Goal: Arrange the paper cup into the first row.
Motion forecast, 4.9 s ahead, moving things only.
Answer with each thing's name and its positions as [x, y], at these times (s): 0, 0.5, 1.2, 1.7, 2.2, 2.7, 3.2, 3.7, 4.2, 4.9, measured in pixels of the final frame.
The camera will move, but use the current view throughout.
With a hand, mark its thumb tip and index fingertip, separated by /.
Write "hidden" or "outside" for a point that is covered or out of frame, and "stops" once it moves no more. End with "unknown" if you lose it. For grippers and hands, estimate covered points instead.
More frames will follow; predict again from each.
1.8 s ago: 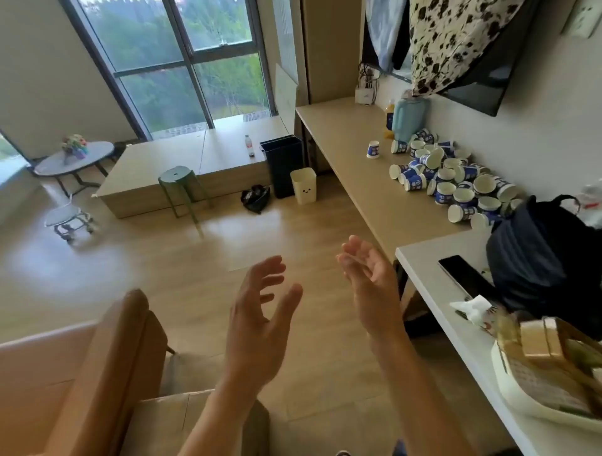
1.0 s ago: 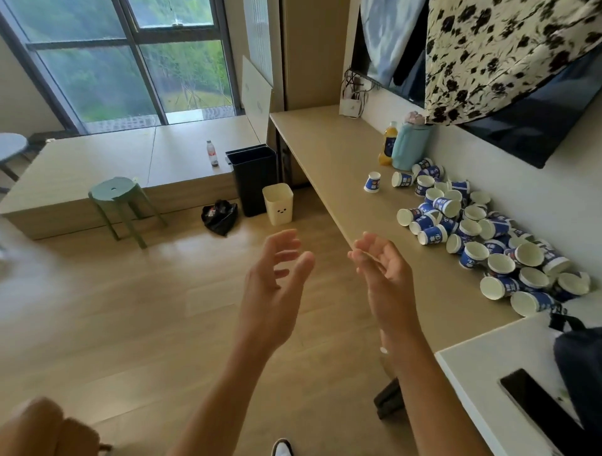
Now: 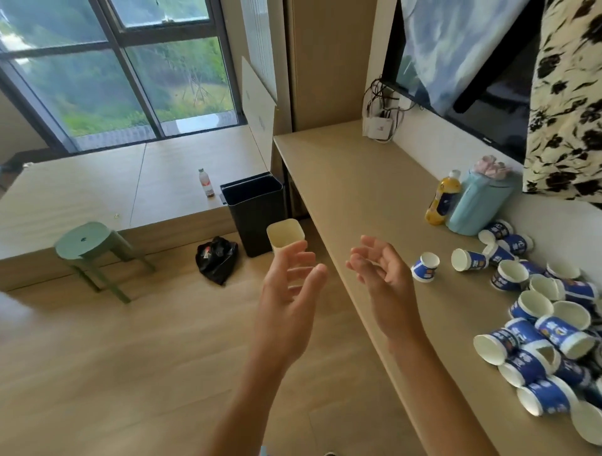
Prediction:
blue and white paper cup: [425, 267] [425, 267] [425, 267] [425, 267] [424, 263] [426, 252] [442, 182] [432, 179] [418, 175] [398, 167]
blue and white paper cup: [468, 260] [468, 260] [468, 260] [468, 260] [468, 260] [468, 260] [468, 260] [468, 260] [457, 261] [426, 254]
left hand: [321, 264]/[313, 243] [315, 164]/[316, 159] [406, 135]/[416, 138] [443, 149]/[452, 153] [442, 147]/[450, 156] [441, 160]/[447, 170] [445, 171]/[442, 189] [439, 178]/[440, 180] [425, 171]/[425, 179] [403, 170]/[403, 169]
right hand: [351, 255]/[358, 237] [330, 181]/[345, 181] [425, 177]/[438, 177] [435, 222]/[448, 227] [417, 259]/[438, 261] [428, 249]/[441, 253] [437, 180]/[451, 197] [466, 248]/[478, 233] [458, 267]/[460, 249] [418, 259]/[432, 250]

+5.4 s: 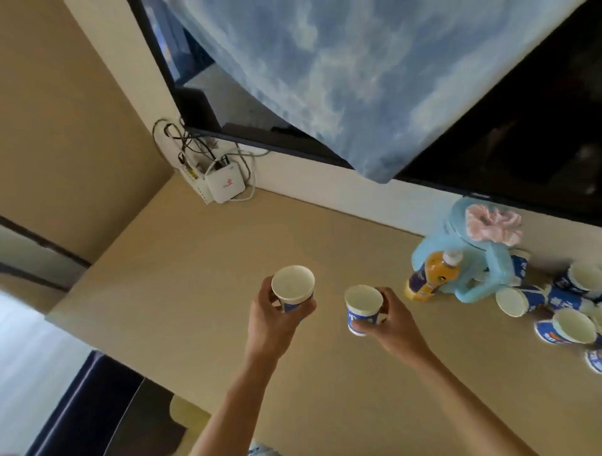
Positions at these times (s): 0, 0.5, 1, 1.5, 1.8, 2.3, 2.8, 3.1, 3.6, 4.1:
blue and white paper cup: [293, 289] [221, 239] [217, 224] [211, 220] [214, 221] [239, 208] [277, 202] [286, 199] stops
blue and white paper cup: [363, 309] [270, 225] [264, 198] [267, 189] stops
left hand: [315, 304]/[296, 281] [242, 253]/[227, 236] [236, 236]/[225, 220] [228, 232]/[218, 217] [231, 234]/[221, 218] [253, 224]/[238, 206] [250, 221]/[240, 210] [236, 228]/[235, 222] [229, 230]/[229, 225] [244, 222]/[245, 218]
right hand: [354, 327]/[366, 299] [265, 236]/[280, 221] [258, 209]/[273, 195] [259, 201]/[275, 189] [262, 200]/[281, 191] [250, 237]/[252, 211] [270, 215]/[284, 200] [279, 212]/[294, 198] [280, 206]/[296, 194] [291, 224]/[305, 217]

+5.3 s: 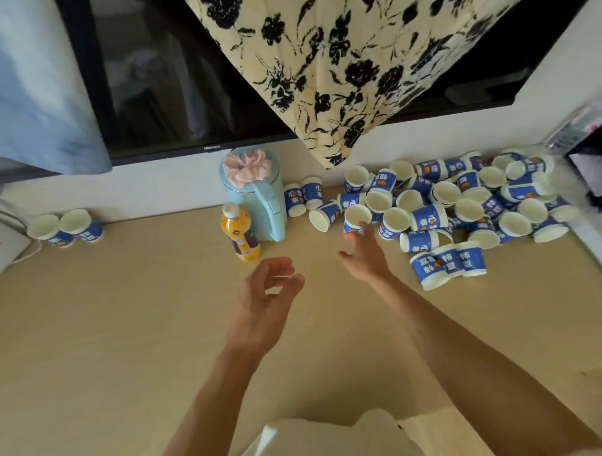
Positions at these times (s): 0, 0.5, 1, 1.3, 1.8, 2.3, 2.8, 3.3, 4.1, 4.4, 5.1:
blue and white paper cup: [357, 220] [357, 220] [357, 220] [358, 223] [347, 222] [330, 255] [324, 256] [318, 269] [299, 273] [282, 265] [60, 311]
blue and white paper cup: [429, 271] [429, 271] [429, 271] [429, 271] [429, 271] [429, 271] [429, 271] [422, 282] [380, 254] [329, 260] [130, 283]
left hand: [297, 275]/[294, 266] [303, 275]/[299, 264] [305, 281]/[302, 270] [318, 281]/[315, 272] [321, 270]/[312, 258] [342, 272]/[324, 249] [339, 274]/[317, 248] [334, 285]/[315, 257] [316, 285]/[298, 259] [303, 273]/[283, 253] [94, 318]/[67, 298]
right hand: [338, 253]/[345, 238] [348, 254]/[353, 234] [351, 252]/[357, 231] [357, 258]/[362, 247] [354, 244]/[352, 229] [354, 266]/[348, 251] [401, 275]/[420, 255] [411, 288]/[424, 267] [377, 253]/[364, 241] [324, 268]/[315, 240] [142, 302]/[151, 267]

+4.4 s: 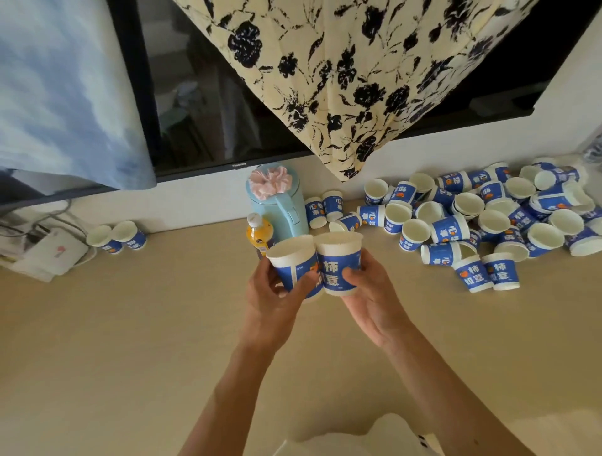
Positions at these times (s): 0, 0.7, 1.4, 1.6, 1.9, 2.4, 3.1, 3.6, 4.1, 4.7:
blue and white paper cup: [296, 266] [110, 302] [40, 293] [36, 290] [36, 289] [39, 285] [94, 264] [169, 235] [173, 228] [173, 227]
blue and white paper cup: [339, 262] [163, 281] [138, 242] [144, 237] [144, 232] [149, 229] stops
left hand: [316, 274]/[298, 256] [138, 309]/[117, 292] [66, 299]/[48, 286] [62, 296]/[45, 283] [62, 297]/[45, 284] [63, 292]/[47, 280] [107, 273]/[86, 264] [104, 289]/[87, 277] [82, 291]/[65, 279] [99, 285]/[89, 274]
right hand: [334, 269]/[329, 246] [176, 299]/[185, 269] [143, 256]/[156, 235] [148, 251]/[160, 230] [147, 246]/[157, 226] [150, 244]/[164, 225] [96, 270]/[114, 252] [163, 247]/[178, 228] [169, 240]/[182, 223] [168, 259]/[189, 238]

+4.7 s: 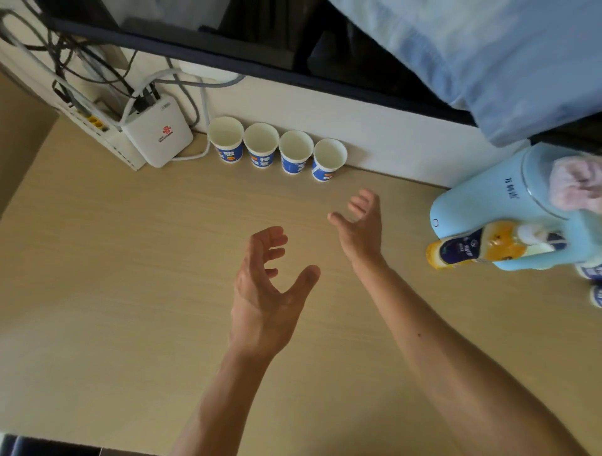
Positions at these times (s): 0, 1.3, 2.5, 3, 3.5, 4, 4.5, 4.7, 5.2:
blue and white paper cup: hidden [599, 268] outside outside outside outside [540, 395] [438, 348] [329, 266]
blue and white paper cup: hidden outside outside outside outside outside [519, 361] [452, 316] [378, 212]
left hand: [319, 268]/[284, 231] outside outside outside outside outside [535, 401]/[472, 343] [441, 356]/[400, 316] [351, 284]/[317, 251]
right hand: [329, 213]/[358, 191] [532, 295]/[540, 259] outside outside outside outside [522, 380]/[497, 312] [448, 332]/[442, 283] [367, 225]/[385, 199]

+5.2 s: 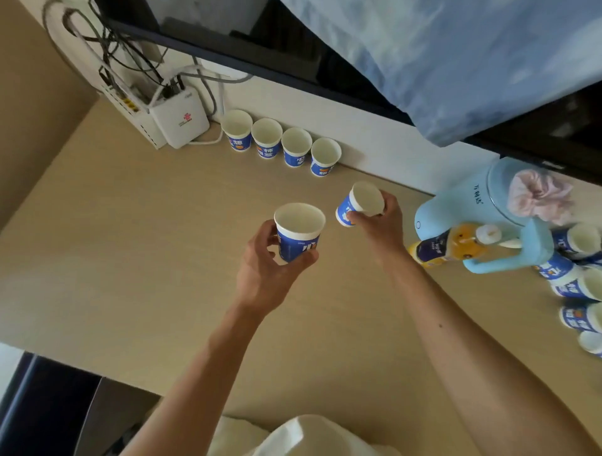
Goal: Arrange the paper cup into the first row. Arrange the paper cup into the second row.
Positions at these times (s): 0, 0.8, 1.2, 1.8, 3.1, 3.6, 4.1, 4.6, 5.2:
blue and white paper cup: [298, 231] [295, 212] [301, 211] [324, 223] [384, 176] stops
blue and white paper cup: [359, 204] [353, 164] stops
left hand: [317, 251]/[295, 225] [308, 228]/[291, 207] [314, 229]/[293, 202] [329, 245]/[314, 213] [317, 233]/[306, 212] [320, 241]/[308, 217] [355, 278]/[346, 254] [516, 365]/[506, 341] outside
right hand: [349, 214]/[368, 194] [341, 178]/[364, 160] [349, 185]/[380, 174] [331, 239]/[334, 216] [370, 188]/[390, 175] [366, 204]/[393, 193] [364, 264]/[390, 251] [521, 340]/[542, 322] [568, 320]/[575, 307]

